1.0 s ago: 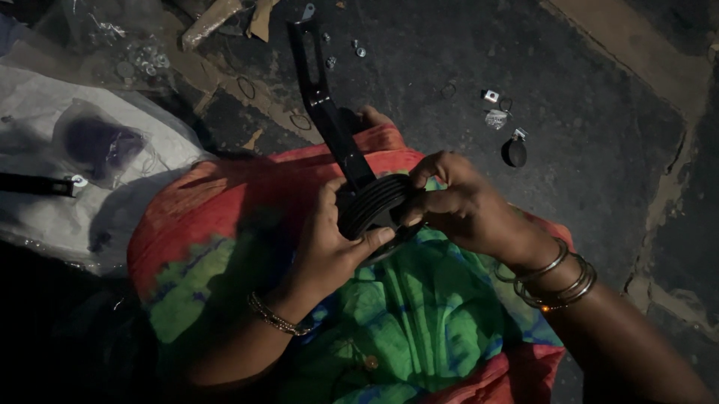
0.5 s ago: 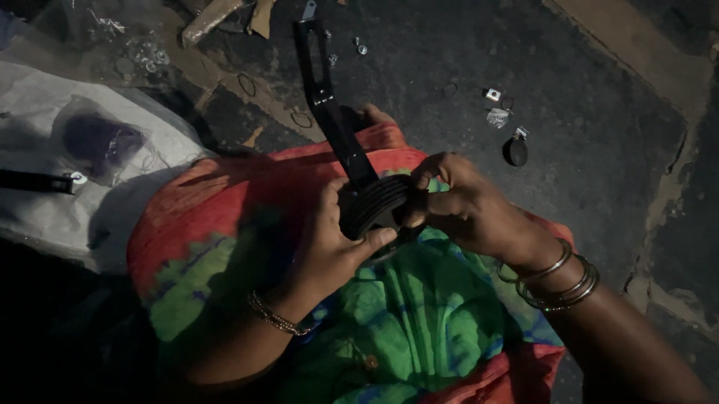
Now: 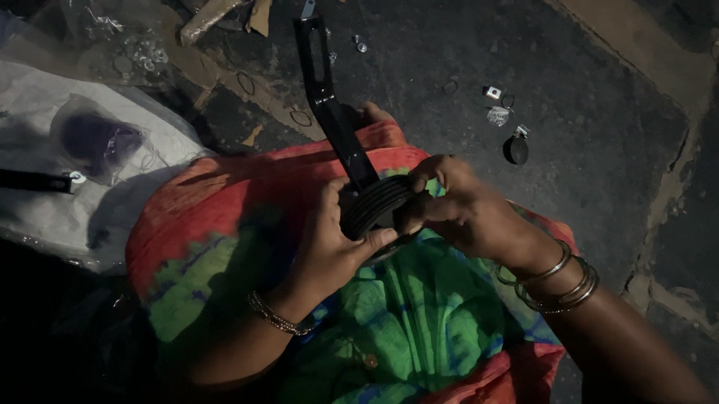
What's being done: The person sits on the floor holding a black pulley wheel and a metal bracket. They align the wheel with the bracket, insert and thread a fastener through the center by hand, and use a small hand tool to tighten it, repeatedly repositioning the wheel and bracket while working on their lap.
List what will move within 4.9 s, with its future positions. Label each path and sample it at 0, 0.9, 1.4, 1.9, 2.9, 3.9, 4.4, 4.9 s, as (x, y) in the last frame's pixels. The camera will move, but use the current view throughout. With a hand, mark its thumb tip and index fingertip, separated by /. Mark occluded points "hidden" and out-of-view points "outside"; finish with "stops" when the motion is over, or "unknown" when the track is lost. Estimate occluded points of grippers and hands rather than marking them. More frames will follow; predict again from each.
left hand: (392, 232)/(363, 183) (392, 232)/(360, 176) (390, 234)/(361, 177) (388, 228)/(361, 174) (384, 223)/(378, 196) (388, 229)/(362, 173) (379, 231)/(354, 185) (367, 231)/(342, 185)
right hand: (418, 231)/(406, 227) (418, 223)/(413, 221) (421, 226)/(413, 220) (409, 226)/(403, 212) (412, 224)/(403, 209) (412, 225)/(408, 216) (402, 228)/(405, 214) (400, 232)/(403, 219)

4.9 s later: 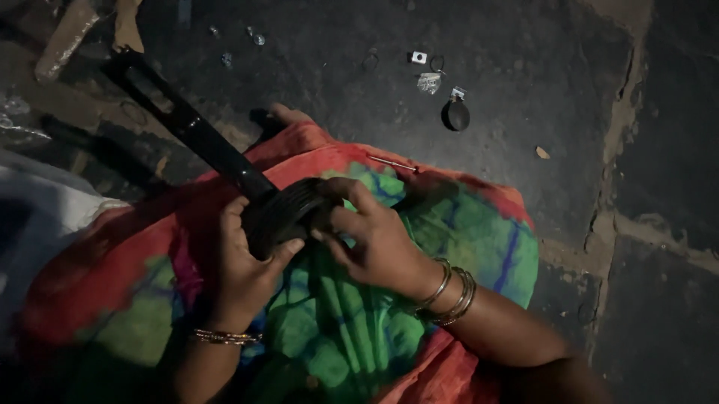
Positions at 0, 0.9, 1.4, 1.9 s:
black wheel with metal bracket: (273, 204) (255, 212) (259, 218) (246, 205)
left hand: (297, 241)/(261, 197) (265, 244)/(234, 197) (269, 250)/(240, 210) (268, 242)/(226, 196)
right hand: (325, 239)/(324, 225) (468, 96)/(460, 101) (449, 97)/(455, 98) (422, 107)/(429, 109)

